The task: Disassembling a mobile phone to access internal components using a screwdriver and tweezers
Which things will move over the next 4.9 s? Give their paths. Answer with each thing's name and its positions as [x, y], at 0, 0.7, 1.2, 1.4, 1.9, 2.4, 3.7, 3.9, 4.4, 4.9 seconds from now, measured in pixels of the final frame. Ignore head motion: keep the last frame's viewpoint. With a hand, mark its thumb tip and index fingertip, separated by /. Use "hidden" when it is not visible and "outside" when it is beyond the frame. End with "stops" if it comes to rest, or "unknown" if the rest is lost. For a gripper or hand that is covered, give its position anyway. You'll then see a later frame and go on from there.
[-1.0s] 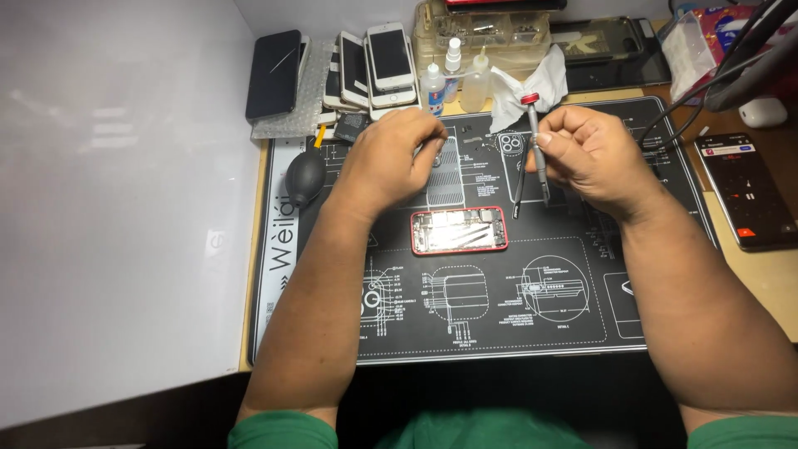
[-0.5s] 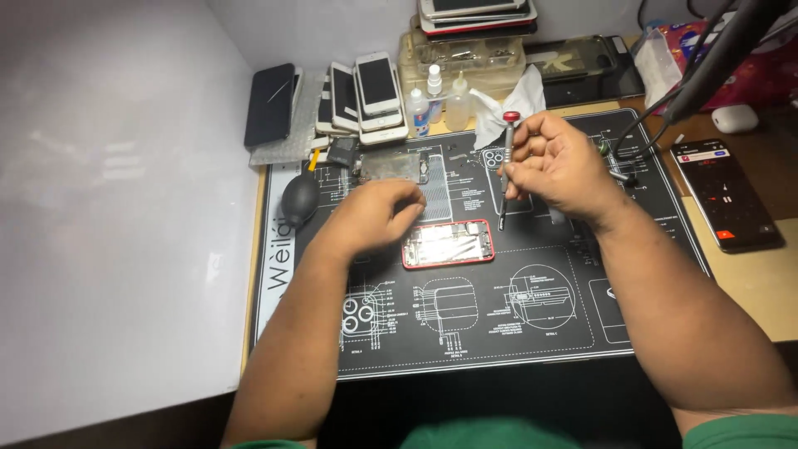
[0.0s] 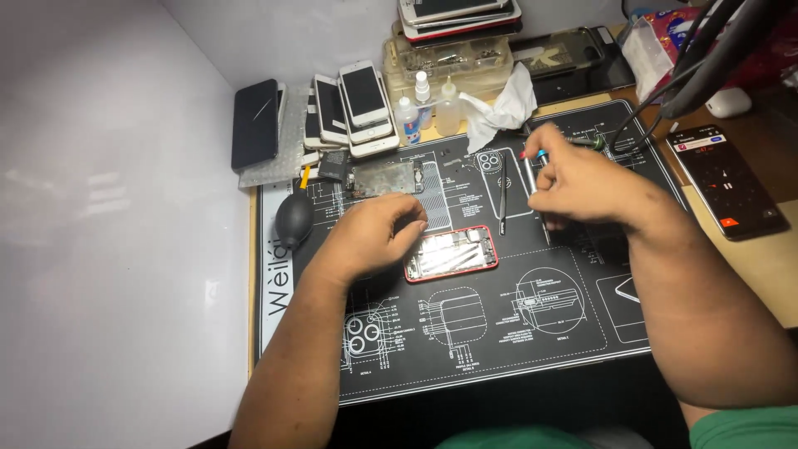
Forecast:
red-capped screwdriver: [535, 193] [529, 218] stops
green-capped screwdriver: [583, 143] [583, 143] [583, 143] [583, 143] [583, 143] [583, 143] [536, 149] [530, 146] [430, 236] [438, 213]
slim silver metal tool: hidden [571, 156] [575, 155] [602, 172] [550, 184] [601, 175] hidden hidden hidden [567, 144]
crumpled white tissue: [500, 110] [500, 110] [500, 110] [500, 110] [500, 110] [500, 110] [500, 110] [498, 112] [484, 143] [484, 143]
left hand: [419, 228]/[419, 223] [412, 218]/[416, 219] [406, 214]/[410, 213] [409, 215]/[412, 215] [410, 217]/[415, 214] [410, 217]/[414, 215] [411, 219]/[415, 213] [409, 219]/[415, 211] [414, 233]/[418, 224] [416, 299]/[429, 230]
right hand: [535, 204]/[531, 162] [582, 144]/[581, 154] [577, 164]/[592, 166] [589, 168]/[606, 170] [538, 188]/[545, 174] [588, 180]/[588, 166] [556, 140]/[550, 138] [547, 139]/[548, 130] [503, 176]/[486, 162] [476, 191]/[475, 185]

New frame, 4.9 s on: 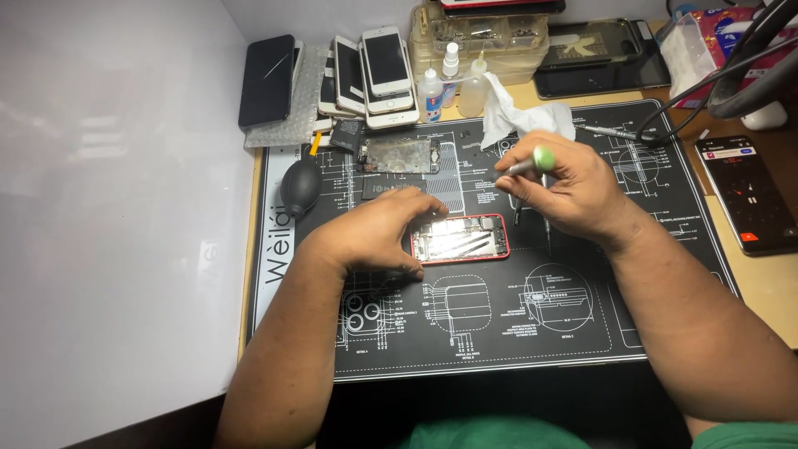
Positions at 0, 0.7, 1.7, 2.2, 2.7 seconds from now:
green-capped screwdriver: [525, 166] [471, 192] [463, 210] [471, 197] [465, 197]
right hand: [501, 174]/[500, 168] [478, 210]/[472, 143] [473, 205]/[452, 174] [470, 202]/[460, 156] [464, 215]/[456, 165]

